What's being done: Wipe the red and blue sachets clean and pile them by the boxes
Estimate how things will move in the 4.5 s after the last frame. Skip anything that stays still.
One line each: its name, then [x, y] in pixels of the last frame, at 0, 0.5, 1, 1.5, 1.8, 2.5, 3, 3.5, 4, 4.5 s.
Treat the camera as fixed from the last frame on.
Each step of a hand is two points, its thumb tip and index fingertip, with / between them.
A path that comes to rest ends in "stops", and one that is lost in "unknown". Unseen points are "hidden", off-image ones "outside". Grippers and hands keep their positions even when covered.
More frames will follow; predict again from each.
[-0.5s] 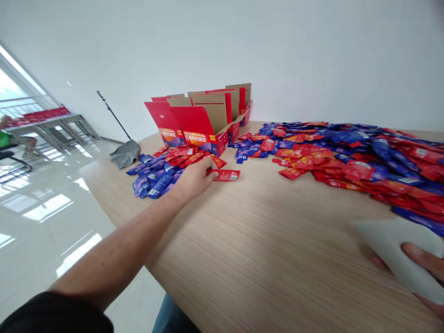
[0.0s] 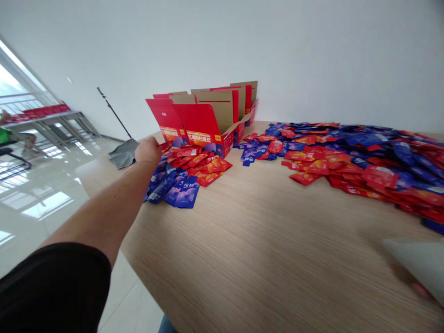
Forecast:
folded white cloth: [433, 272] [431, 273] [431, 267] [424, 264] [426, 267] [437, 257] [386, 259] [355, 236] [390, 267] [354, 259]
red sachet: [305, 178] [305, 178] [305, 178] [308, 174] [308, 183] [341, 277] [350, 273] [343, 264] [356, 282] [352, 285]
left hand: [160, 148]/[159, 147] [167, 157]/[167, 152] [251, 184]/[252, 183] [310, 181]/[297, 170] [304, 192]/[296, 183] [312, 249]/[334, 258] outside outside outside/[344, 330] outside/[342, 327]

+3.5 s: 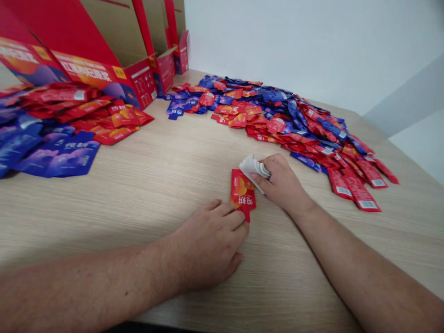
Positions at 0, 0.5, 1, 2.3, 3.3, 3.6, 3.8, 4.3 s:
folded white cloth: [254, 171] [267, 185] [250, 186] [262, 181] [252, 188] [245, 192] [247, 192] [276, 167]
red sachet: [243, 191] [249, 200] [246, 204] [249, 201] [248, 205] [246, 207] [247, 206] [253, 199]
left hand: [245, 255]/[246, 232] [237, 248]/[238, 232] [235, 250]/[237, 231] [235, 250]/[239, 230] [233, 249]/[239, 229] [232, 249]/[238, 229] [232, 249]/[240, 229] [230, 241]/[238, 229]
right hand: [252, 173]/[253, 170] [265, 191]/[268, 188] [248, 196]/[247, 194] [259, 187]/[261, 187] [254, 201]/[251, 197] [251, 201]/[249, 197] [253, 201]/[250, 198] [277, 170]/[278, 172]

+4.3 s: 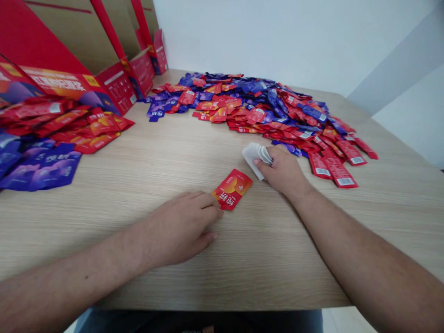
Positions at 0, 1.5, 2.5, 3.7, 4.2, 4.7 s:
folded white cloth: [256, 157] [256, 153] [256, 167] [244, 181] [244, 177] [238, 174]
red sachet: [232, 190] [254, 210] [234, 192] [226, 196] [226, 193] [223, 201]
left hand: [213, 231]/[221, 219] [235, 204]/[242, 219] [232, 214]/[224, 192] [221, 213]/[208, 196] [222, 213]/[207, 196] [221, 198]/[215, 199]
right hand: [257, 160]/[259, 161] [256, 156]/[255, 154] [254, 171]/[258, 173] [244, 185]/[246, 185] [242, 184]/[244, 182] [239, 177]/[241, 177]

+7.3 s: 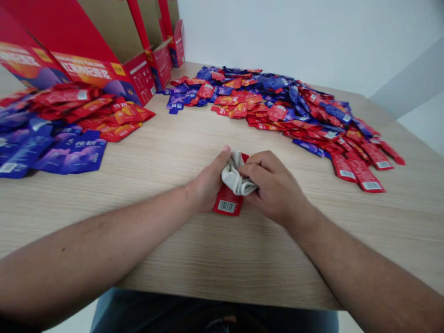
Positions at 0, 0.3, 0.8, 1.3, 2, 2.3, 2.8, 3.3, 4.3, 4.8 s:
folded white cloth: [237, 176] [240, 165] [230, 203] [262, 156] [244, 175] [251, 160] [238, 166] [226, 196] [249, 154] [226, 209]
red sachet: [230, 194] [231, 191] [230, 172] [224, 186] [240, 197] [236, 182] [230, 186] [230, 167] [232, 185] [226, 174]
left hand: [229, 149]/[253, 164] [230, 149]/[254, 160] [227, 151]/[244, 158] [236, 143]/[236, 160] [240, 161]/[236, 162] [233, 150]/[248, 156] [226, 150]/[247, 157] [227, 148]/[242, 155] [230, 146]/[256, 162] [225, 149]/[238, 156]
right hand: [240, 178]/[235, 174] [243, 175]/[238, 170] [235, 205]/[228, 203] [259, 161]/[263, 159] [249, 185]/[246, 179] [248, 167]/[248, 161] [239, 180]/[236, 174] [231, 201]/[224, 197] [248, 167]/[245, 160] [233, 212]/[225, 210]

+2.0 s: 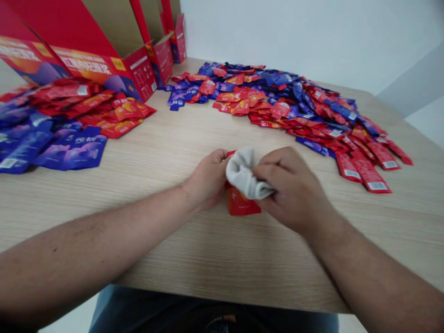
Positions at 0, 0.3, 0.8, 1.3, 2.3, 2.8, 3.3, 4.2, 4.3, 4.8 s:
folded white cloth: [246, 174] [253, 159] [240, 164] [227, 194] [251, 152] [227, 208] [270, 156] [265, 162] stops
red sachet: [241, 196] [237, 181] [231, 185] [231, 165] [233, 183] [227, 173] [220, 178] [8, 111] outside hidden
left hand: [242, 159]/[237, 160] [235, 148]/[250, 154] [227, 147]/[249, 155] [228, 146]/[243, 153] [231, 144]/[258, 160] [226, 147]/[239, 154] [226, 153]/[237, 154] outside outside unknown
right hand: [250, 184]/[248, 178] [249, 165]/[250, 160] [241, 179]/[238, 173] [232, 200]/[225, 196] [249, 165]/[247, 158] [233, 211]/[226, 209] [267, 157]/[269, 154] [262, 161]/[264, 160] [262, 161]/[265, 160] [262, 163]/[267, 162]

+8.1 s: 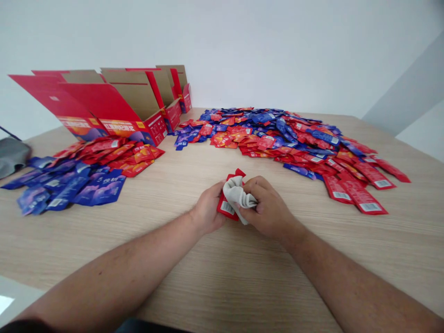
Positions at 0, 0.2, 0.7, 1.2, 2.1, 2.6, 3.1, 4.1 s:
folded white cloth: [238, 195] [249, 180] [238, 194] [223, 217] [241, 190] [236, 196] [237, 197] [273, 171]
red sachet: [230, 200] [238, 204] [232, 208] [231, 190] [233, 212] [232, 213] [232, 212] [238, 207]
left hand: [232, 182]/[241, 183] [235, 185]/[246, 188] [231, 181]/[245, 185] [224, 176]/[240, 179] [229, 179]/[252, 188] [229, 179]/[250, 185] [229, 179]/[249, 182] [236, 185]/[236, 186]
right hand: [241, 203]/[238, 198] [250, 191]/[246, 185] [244, 202]/[237, 193] [230, 222]/[224, 216] [245, 198]/[239, 192] [241, 203]/[235, 198] [241, 206]/[234, 201] [265, 175]/[268, 168]

